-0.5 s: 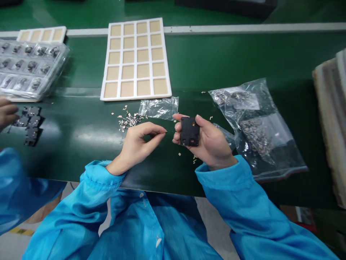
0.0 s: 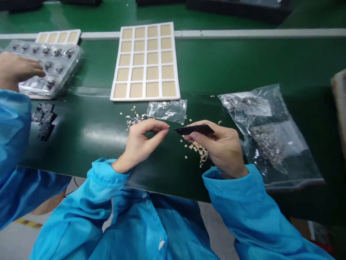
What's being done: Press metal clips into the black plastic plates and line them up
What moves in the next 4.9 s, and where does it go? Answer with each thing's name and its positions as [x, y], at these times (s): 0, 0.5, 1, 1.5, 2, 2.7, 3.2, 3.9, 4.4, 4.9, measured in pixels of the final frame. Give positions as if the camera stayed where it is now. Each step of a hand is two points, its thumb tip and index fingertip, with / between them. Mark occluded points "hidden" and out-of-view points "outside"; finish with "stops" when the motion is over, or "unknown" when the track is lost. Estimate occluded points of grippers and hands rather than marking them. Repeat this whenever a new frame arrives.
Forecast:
black plastic plate: [195, 130] [184, 132] [182, 133] [182, 135] [181, 136] [181, 137] [184, 139] [187, 139] [182, 141] [177, 154]
small metal clip: [170, 129] [172, 132] [175, 134] [175, 135] [175, 134] hidden hidden [172, 141] [177, 134] hidden
left hand: [168, 131]/[169, 130] [167, 134]/[172, 134] [166, 139]/[176, 137] [168, 140]/[176, 140] [170, 139]/[173, 138] [169, 140]/[174, 135] [175, 142]/[176, 141] [175, 142]/[177, 135] [175, 138]/[175, 139] [172, 146]/[177, 146]
right hand: [188, 132]/[185, 132] [191, 141]/[177, 124] [181, 141]/[176, 126] [174, 147]/[175, 128] [174, 147]/[175, 130] [175, 152]/[179, 131] [179, 142]/[175, 143] [184, 136]/[179, 136] [178, 145]/[178, 121] [179, 153]/[172, 140]

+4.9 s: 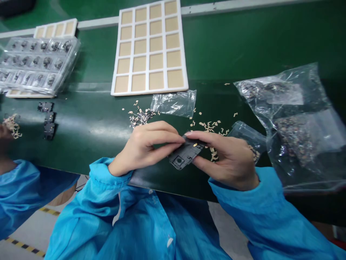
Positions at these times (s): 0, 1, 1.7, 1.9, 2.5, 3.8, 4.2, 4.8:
black plastic plate: [185, 153] [188, 153] [188, 153] [187, 153] [189, 145] hidden [92, 122] [92, 121]
left hand: [180, 145]/[186, 145] [175, 166]/[182, 158] [177, 166]/[183, 161] [176, 167]/[182, 161] [178, 159]/[183, 147] unknown
right hand: [188, 152]/[179, 138] [188, 158]/[177, 149] [187, 159]/[180, 152] [188, 159]/[178, 153] [192, 150]/[182, 137] outside outside unknown

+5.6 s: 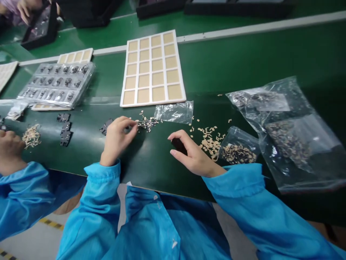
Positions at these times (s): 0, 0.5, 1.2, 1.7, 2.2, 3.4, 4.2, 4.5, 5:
black plastic plate: [179, 146] [184, 149] [180, 150] [178, 143] [180, 151] [220, 136] [208, 139] [212, 144] [212, 147]
small metal clip: hidden hidden [137, 124] [156, 137] [166, 152] [191, 131] [188, 140] [189, 137] [190, 137]
left hand: [136, 125]/[137, 128] [134, 123]/[133, 124] [139, 125]/[137, 120] [154, 135]/[153, 132] [166, 149]/[168, 150] [184, 134]/[189, 133] [182, 146]/[188, 143] [186, 142]/[191, 140] [187, 143]/[196, 141]
right hand: [172, 150]/[169, 141] [177, 148]/[179, 150] [174, 148]/[172, 150] [167, 143]/[161, 143] [166, 152]/[166, 156] [204, 128]/[201, 134] [189, 138]/[187, 137] [190, 135]/[191, 139] [193, 135]/[189, 139]

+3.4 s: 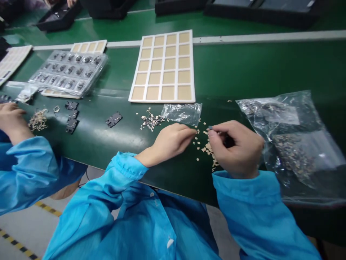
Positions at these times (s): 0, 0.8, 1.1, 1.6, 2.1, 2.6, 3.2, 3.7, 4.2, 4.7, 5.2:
black plastic plate: [227, 139] [214, 141] [218, 146] [218, 149] [216, 149] [217, 145] [224, 143] [233, 135] [229, 141] [213, 141] [204, 146]
small metal clip: [197, 131] [193, 140] [195, 137] [197, 137] [197, 139] [195, 137] [196, 135] [188, 129] [188, 129] [190, 139] [200, 155]
left hand: [190, 134]/[195, 134] [187, 145]/[192, 143] [191, 142]/[197, 141] [192, 143]/[201, 142] [192, 143]/[200, 145] [191, 142]/[200, 143] [191, 139]/[196, 137] [185, 132]/[189, 129] [188, 129]/[188, 126] [193, 140]/[190, 139] [198, 157]/[200, 159]
right hand: [212, 130]/[208, 135] [195, 138]/[193, 137] [197, 135]/[197, 139] [200, 136]/[195, 139] [201, 138]/[194, 144] [198, 136]/[193, 141] [209, 133]/[203, 141] [221, 128]/[215, 130] [222, 123]/[205, 122] [206, 124]/[202, 120] [196, 130]/[198, 126]

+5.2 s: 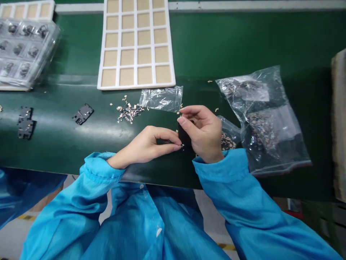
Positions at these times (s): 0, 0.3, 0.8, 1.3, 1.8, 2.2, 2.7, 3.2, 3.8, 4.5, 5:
black plastic plate: [185, 135] [184, 131] [182, 129] [181, 129] [180, 112] [180, 119] [178, 121] [179, 120] [176, 122] stops
small metal clip: [182, 145] [178, 136] [176, 133] [174, 132] [168, 120] [170, 125] [171, 127] [171, 128] [170, 127] hidden hidden
left hand: [181, 147]/[182, 150] [177, 140]/[179, 141] [175, 136]/[176, 138] [174, 135]/[175, 137] [170, 123]/[167, 127] [174, 129]/[170, 132] [180, 131]/[170, 134] [178, 131]/[171, 133] [173, 131]/[170, 133] [181, 131]/[170, 134] [183, 132]/[169, 136]
right hand: [177, 118]/[179, 112] [200, 107]/[179, 112] [183, 116]/[181, 128] [177, 123]/[178, 124] [187, 124]/[180, 120] [181, 122]/[182, 110] [180, 125]/[179, 115] [183, 122]/[181, 116] [179, 126]/[175, 121] [181, 128]/[176, 121] [181, 129]/[178, 124]

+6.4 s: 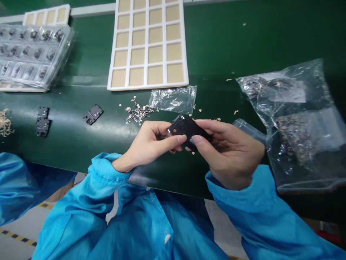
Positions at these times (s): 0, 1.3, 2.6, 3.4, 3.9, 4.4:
black plastic plate: [188, 132] [192, 138] [194, 137] [185, 141] [187, 141] [198, 146]
small metal clip: hidden [185, 143] hidden [177, 127] [177, 126] hidden
left hand: [193, 141]/[186, 144] [197, 147]/[187, 151] [182, 136]/[190, 122] [186, 132]/[181, 131] [182, 131]/[182, 132] [182, 156]/[191, 150]
right hand: [191, 136]/[192, 123] [194, 141]/[195, 128] [189, 134]/[191, 121] [181, 154]/[182, 126] [192, 153]/[187, 126] [205, 158]/[188, 122]

